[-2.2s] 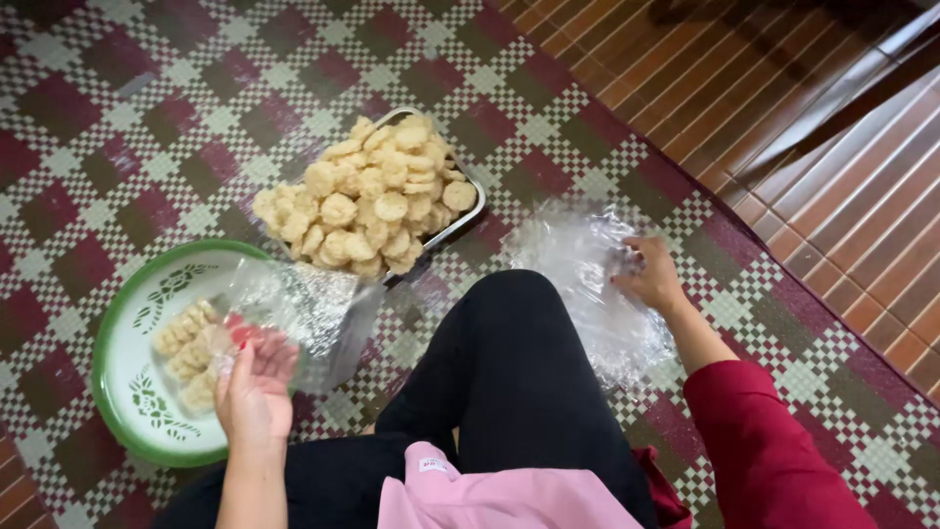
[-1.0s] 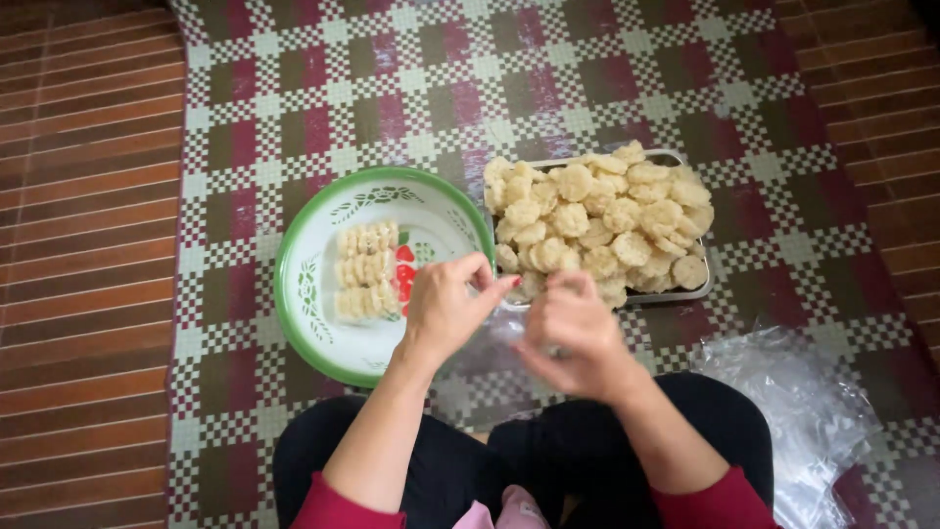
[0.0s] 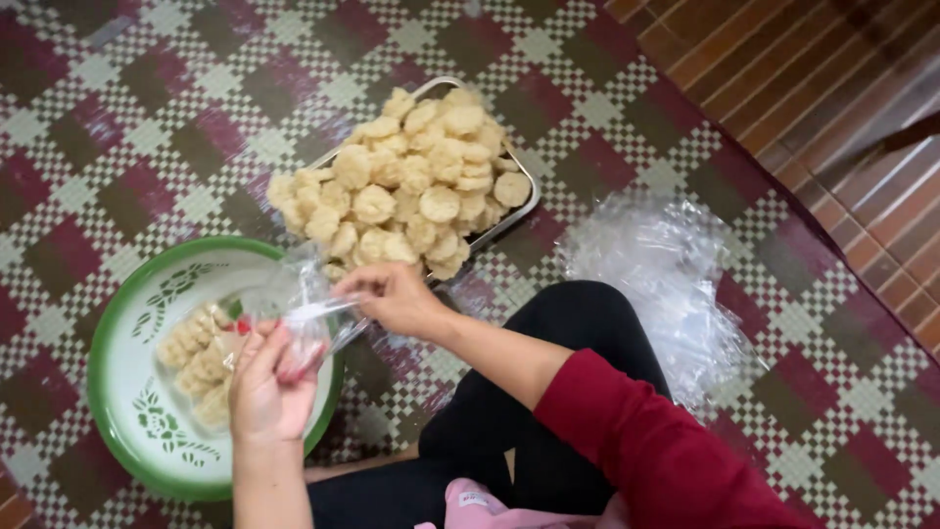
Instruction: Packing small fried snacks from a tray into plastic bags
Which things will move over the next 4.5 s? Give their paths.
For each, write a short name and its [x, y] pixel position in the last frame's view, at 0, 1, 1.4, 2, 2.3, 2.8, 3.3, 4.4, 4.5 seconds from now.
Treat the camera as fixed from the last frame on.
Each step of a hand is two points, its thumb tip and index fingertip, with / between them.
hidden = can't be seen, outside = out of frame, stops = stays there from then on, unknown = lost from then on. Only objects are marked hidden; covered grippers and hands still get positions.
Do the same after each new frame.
clear plastic bag: [301, 306] [352, 304] [328, 311] [282, 295] [300, 300] [304, 313] [336, 305] [308, 298] [316, 295]
left hand: [280, 327]/[273, 331] [304, 309]/[286, 299] [350, 326]/[332, 322] [310, 321]/[316, 309] [366, 335]/[376, 326] [314, 328]/[317, 293] [290, 318]/[266, 295] [349, 340]/[345, 313] [366, 349]/[353, 315]
right hand: [350, 303]/[333, 298] [377, 292]/[373, 287] [344, 303]/[315, 270] [327, 344]/[318, 347] [322, 330]/[260, 329] [350, 349]/[324, 346] [357, 291]/[359, 276] [326, 322]/[273, 312] [329, 305]/[267, 314]

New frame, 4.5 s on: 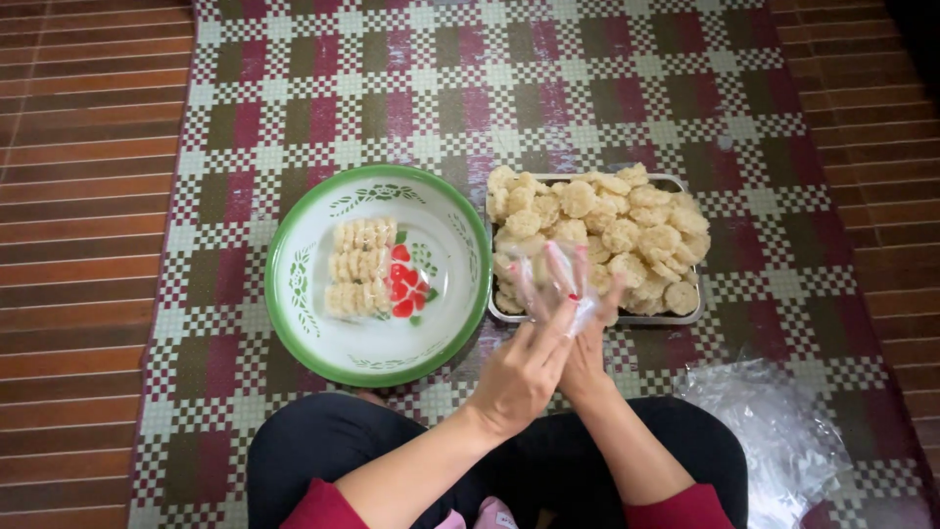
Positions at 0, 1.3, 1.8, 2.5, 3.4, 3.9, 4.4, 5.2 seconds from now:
clear plastic bag: [548, 279] [566, 280] [560, 276] [549, 270] [513, 262] [511, 242] [546, 258] [556, 268]
round fried rice cracker: hidden hidden hidden [701, 220] [699, 225] [522, 298] [555, 288] [541, 278]
left hand: [562, 347]/[572, 315] [534, 313]/[568, 305] [533, 310]/[556, 295] [548, 308]/[546, 321] [484, 281]/[498, 262] [500, 280]/[502, 267] [549, 310]/[553, 301] [527, 287]/[497, 267]
right hand: [529, 290]/[507, 266] [627, 259]/[626, 272] [650, 246]/[641, 266] [595, 286]/[591, 279] [660, 269]/[675, 227] [546, 306]/[535, 279] [549, 307]/[556, 301] [555, 298]/[569, 276]

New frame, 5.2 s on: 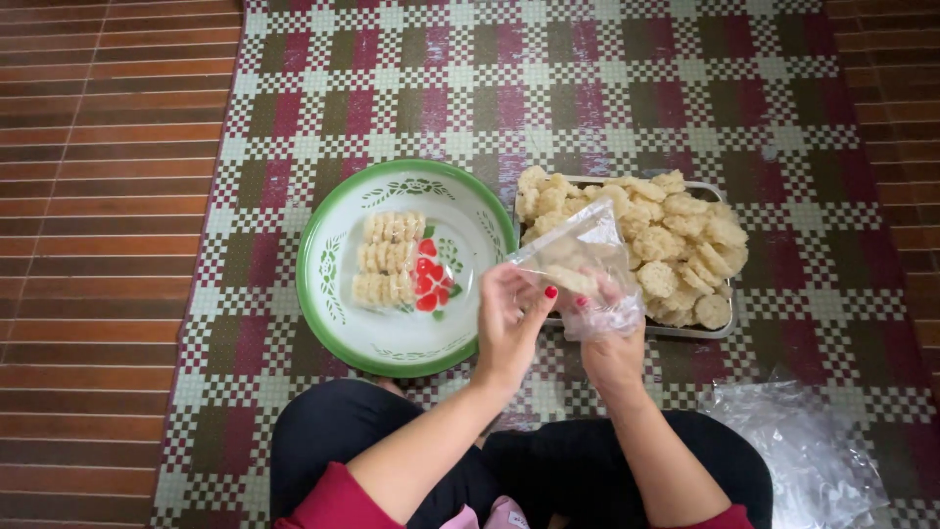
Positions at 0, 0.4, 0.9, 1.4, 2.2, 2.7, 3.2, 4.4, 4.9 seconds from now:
clear plastic bag: [585, 270] [577, 278] [584, 280] [577, 283] [567, 279] [574, 278] [545, 271] [524, 259] [527, 253]
round fried rice cracker: [570, 279] [538, 286] [536, 279] [530, 281] [532, 277] [542, 279] [520, 280] [495, 269] [493, 269]
round fried rice cracker: hidden hidden hidden hidden hidden hidden hidden [659, 273] [562, 309]
left hand: [555, 288]/[525, 267] [573, 291]/[559, 259] [563, 285]/[547, 243] [566, 293]/[532, 230] [567, 285]/[550, 246] [561, 289]/[555, 246] [508, 253]/[505, 242] [495, 243]/[493, 233] [493, 246]/[490, 228]
right hand: [582, 301]/[597, 280] [561, 312]/[559, 289] [552, 303]/[562, 288] [539, 312]/[540, 289] [539, 307]/[534, 296] [545, 317]/[544, 290] [581, 312]/[574, 303] [648, 285]/[671, 266] [570, 312]/[575, 297]

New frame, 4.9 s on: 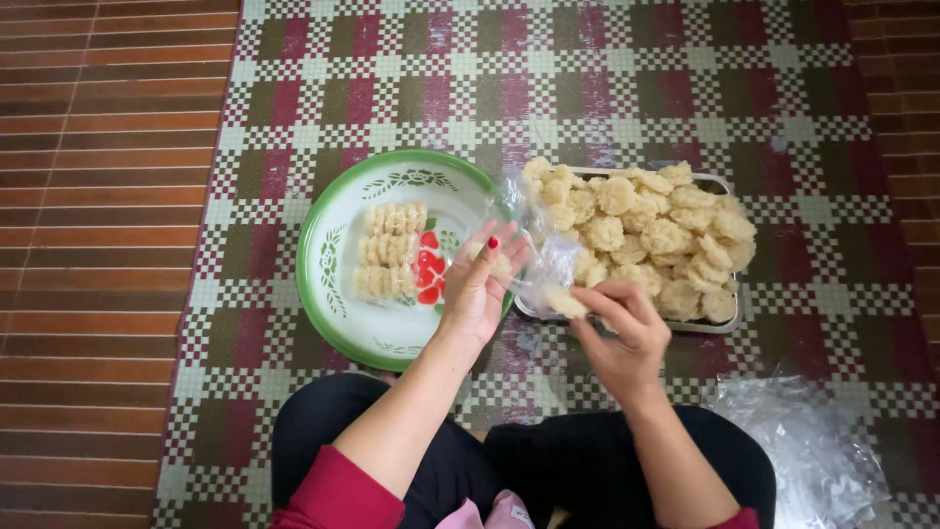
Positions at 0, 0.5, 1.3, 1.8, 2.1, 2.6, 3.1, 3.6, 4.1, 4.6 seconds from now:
clear plastic bag: [529, 247] [572, 271] [562, 277] [523, 252] [523, 256] [527, 259] [550, 267] [572, 280] [572, 282] [562, 283]
round fried rice cracker: [493, 263] [524, 274] [513, 275] [479, 254] [481, 256] [479, 255] [507, 268] [525, 282] [520, 289] [510, 287]
round fried rice cracker: [564, 303] [562, 276] [529, 271] [504, 260] [506, 262] [505, 263] [521, 262] [540, 274] [531, 278] [522, 278]
round fried rice cracker: hidden hidden [636, 279] [636, 279] [634, 281] [618, 280] [563, 277] [560, 273] [547, 271] [541, 270]
left hand: [494, 239]/[491, 222] [558, 276]/[539, 236] [549, 274]/[535, 247] [501, 244]/[490, 228] [501, 245]/[491, 229] [504, 240]/[495, 228] [541, 260]/[525, 241] [563, 285]/[541, 248] [559, 283]/[541, 253] [546, 274]/[520, 246]
right hand: [572, 307]/[577, 291] [573, 303]/[584, 275] [548, 312]/[552, 296] [642, 294]/[656, 266] [645, 302]/[619, 276] [629, 287]/[632, 278] [582, 298]/[584, 321] [556, 288]/[569, 278] [561, 294]/[561, 283] [548, 301]/[547, 285]

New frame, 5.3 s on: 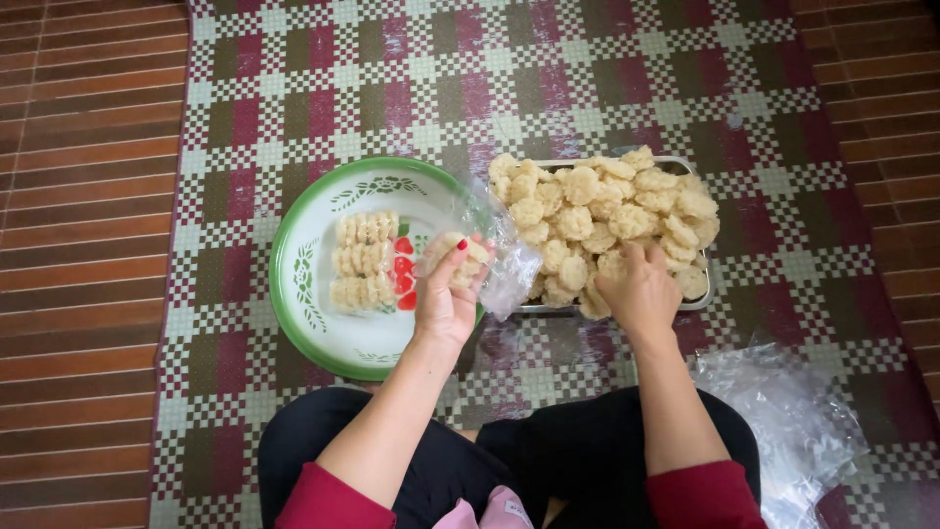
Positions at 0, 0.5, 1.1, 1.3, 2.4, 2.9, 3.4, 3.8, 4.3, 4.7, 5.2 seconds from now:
clear plastic bag: [486, 253] [485, 250] [500, 257] [506, 260] [541, 278] [540, 281] [534, 279] [535, 283] [498, 265] [498, 259] [493, 256]
round fried rice cracker: [458, 279] [456, 276] [471, 283] [478, 288] [485, 287] [500, 305] [494, 306] [494, 308] [462, 289] [460, 285] [454, 283]
round fried rice cracker: [467, 266] [464, 262] [480, 269] [487, 273] [498, 276] [508, 292] [505, 292] [505, 297] [470, 273] [468, 269] [462, 268]
round fried rice cracker: [474, 251] [467, 247] [484, 252] [491, 258] [510, 268] [514, 275] [514, 277] [517, 281] [478, 256] [475, 252] [465, 252]
round fried rice cracker: [614, 264] [602, 258] [521, 273] [526, 273] [529, 264] [526, 262] [522, 263] [530, 266] [484, 240] [480, 237] [468, 238]
round fried rice cracker: hidden hidden hidden hidden hidden hidden hidden hidden hidden [620, 267] [601, 276]
left hand: [463, 241]/[449, 235] [457, 239]/[446, 235] [481, 248]/[462, 235] [488, 256]/[467, 242] [528, 280]/[506, 247] [521, 278]/[509, 250] [498, 264]/[502, 240] [500, 264]/[505, 240] [453, 243]/[466, 222] [452, 241]/[464, 218] [444, 239]/[454, 217]
right hand: [603, 281]/[627, 260] [587, 274]/[618, 248] [529, 297]/[532, 270] [532, 298]/[539, 271] [548, 281]/[550, 282] [541, 285]/[545, 299] [535, 290]/[545, 297] [534, 293]/[537, 294] [633, 259]/[626, 248] [593, 296]/[610, 272] [598, 289]/[623, 281]

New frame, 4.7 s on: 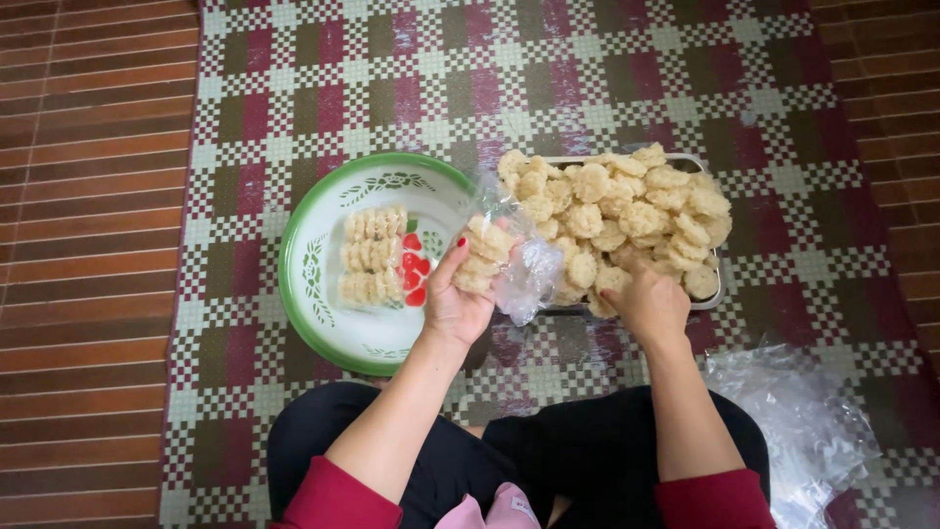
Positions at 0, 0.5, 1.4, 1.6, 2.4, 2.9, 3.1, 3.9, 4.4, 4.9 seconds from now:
clear plastic bag: [508, 256] [503, 253] [534, 267] [542, 267] [545, 272] [558, 283] [564, 285] [585, 289] [572, 283] [561, 288]
round fried rice cracker: [470, 282] [464, 280] [492, 294] [499, 300] [505, 303] [511, 311] [517, 314] [534, 302] [522, 287] [511, 289]
round fried rice cracker: [479, 266] [472, 265] [502, 278] [510, 284] [516, 290] [523, 298] [529, 301] [549, 292] [538, 279] [528, 281]
round fried rice cracker: [486, 248] [478, 248] [511, 263] [519, 269] [525, 273] [537, 283] [541, 285] [563, 281] [553, 269] [544, 272]
round fried rice cracker: [492, 234] [483, 233] [517, 248] [524, 252] [533, 258] [548, 269] [553, 272] [575, 268] [569, 260] [559, 264]
round fried rice cracker: [632, 264] [612, 274] [563, 278] [570, 275] [562, 264] [567, 260] [568, 260] [587, 256] [584, 252] [575, 257]
left hand: [462, 237]/[475, 215] [455, 236]/[465, 213] [490, 249]/[491, 229] [502, 259]/[504, 235] [512, 266]/[512, 238] [522, 277]/[522, 243] [527, 282]/[528, 246] [555, 325]/[555, 259] [558, 313]/[526, 249] [564, 306]/[532, 250]
right hand: [603, 294]/[621, 270] [608, 286]/[634, 279] [548, 297]/[576, 296] [567, 289]/[587, 297] [591, 287]/[590, 286] [584, 283]/[588, 279] [586, 286]/[593, 276] [599, 294]/[614, 288] [585, 291]/[596, 287] [568, 295]/[580, 300]

